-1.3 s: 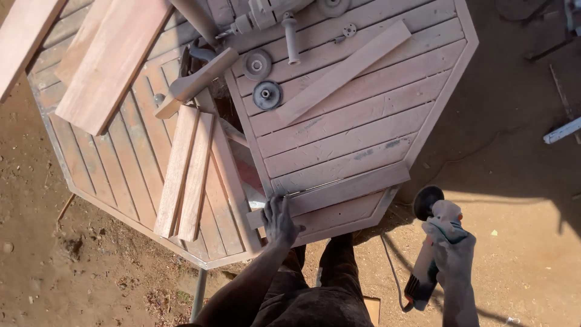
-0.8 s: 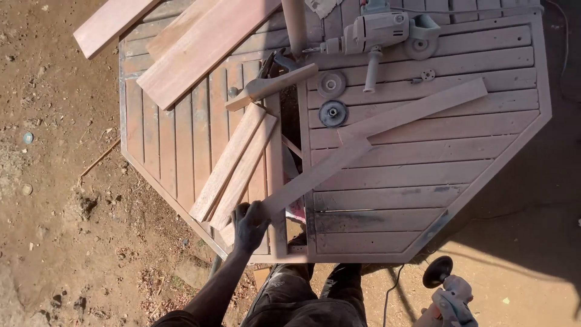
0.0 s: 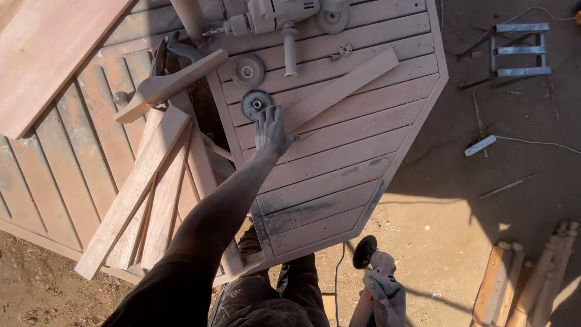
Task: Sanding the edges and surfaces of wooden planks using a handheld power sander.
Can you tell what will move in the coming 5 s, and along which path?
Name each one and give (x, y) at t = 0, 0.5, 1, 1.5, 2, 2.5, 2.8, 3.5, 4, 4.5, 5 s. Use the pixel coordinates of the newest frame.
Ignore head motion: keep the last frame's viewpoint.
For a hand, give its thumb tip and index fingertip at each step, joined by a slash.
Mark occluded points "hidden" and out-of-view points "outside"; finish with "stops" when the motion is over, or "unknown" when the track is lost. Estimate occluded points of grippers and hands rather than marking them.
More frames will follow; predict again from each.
handheld power sander: (374, 277) (377, 276) (351, 224) (375, 205) (368, 214) (386, 207) (378, 209) (404, 267) (406, 269) (357, 231) (341, 226)
narrow wooden plank: (334, 94) (337, 180) (329, 207) (334, 206) (335, 205) (336, 205) (336, 206) (342, 196) (328, 185) (326, 215) (318, 214)
left hand: (295, 137)/(279, 111) (287, 208)/(286, 188) (278, 231)/(274, 211) (282, 230)/(276, 210) (281, 230)/(276, 209) (280, 230)/(275, 208) (281, 230)/(277, 209) (352, 206)/(355, 182) (324, 159)/(297, 164) (275, 210)/(258, 227) (266, 215)/(246, 209)
right hand: (367, 280)/(372, 287) (373, 270)/(387, 269) (334, 232)/(356, 224) (364, 215)/(386, 208) (358, 226)/(379, 217) (363, 224)/(385, 212) (378, 217)/(391, 210) (393, 271)/(409, 277) (397, 277)/(406, 278) (347, 242)/(368, 231) (333, 238)/(355, 224)

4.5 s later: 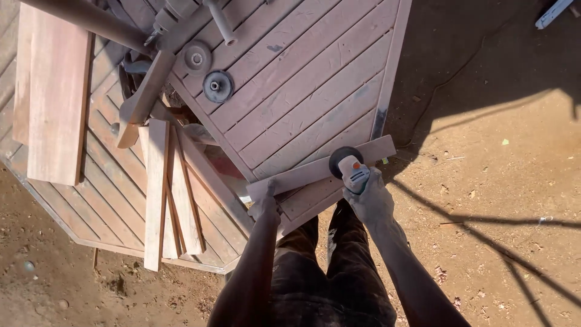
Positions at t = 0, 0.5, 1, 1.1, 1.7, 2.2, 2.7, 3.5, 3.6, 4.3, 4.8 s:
handheld power sander: (354, 174) (339, 175) (385, 162) (360, 170) (360, 165) (430, 162) (386, 181) (384, 132) (384, 131) (434, 146) (435, 218)
narrow wooden plank: (320, 169) (317, 170) (318, 168) (317, 170) (313, 168) (316, 166) (312, 161) (313, 158) (313, 156) (316, 155) (326, 134)
left hand: (270, 179)/(267, 200) (271, 187)/(254, 186) (272, 187)/(254, 188) (272, 187)/(254, 188) (268, 188)/(250, 188) (269, 187)/(245, 181) (261, 192)/(260, 209) (273, 191)/(260, 193) (274, 190)/(260, 193) (279, 187)/(250, 186) (353, 138)/(341, 115)
right hand: (344, 190)/(369, 171) (333, 190)/(355, 168) (367, 177)/(396, 167) (352, 183)/(378, 168) (352, 179)/(380, 163) (413, 172)/(443, 168) (367, 190)/(399, 180) (370, 150)/(401, 132) (369, 146)/(401, 130) (419, 154)/(450, 149) (419, 224)/(443, 222)

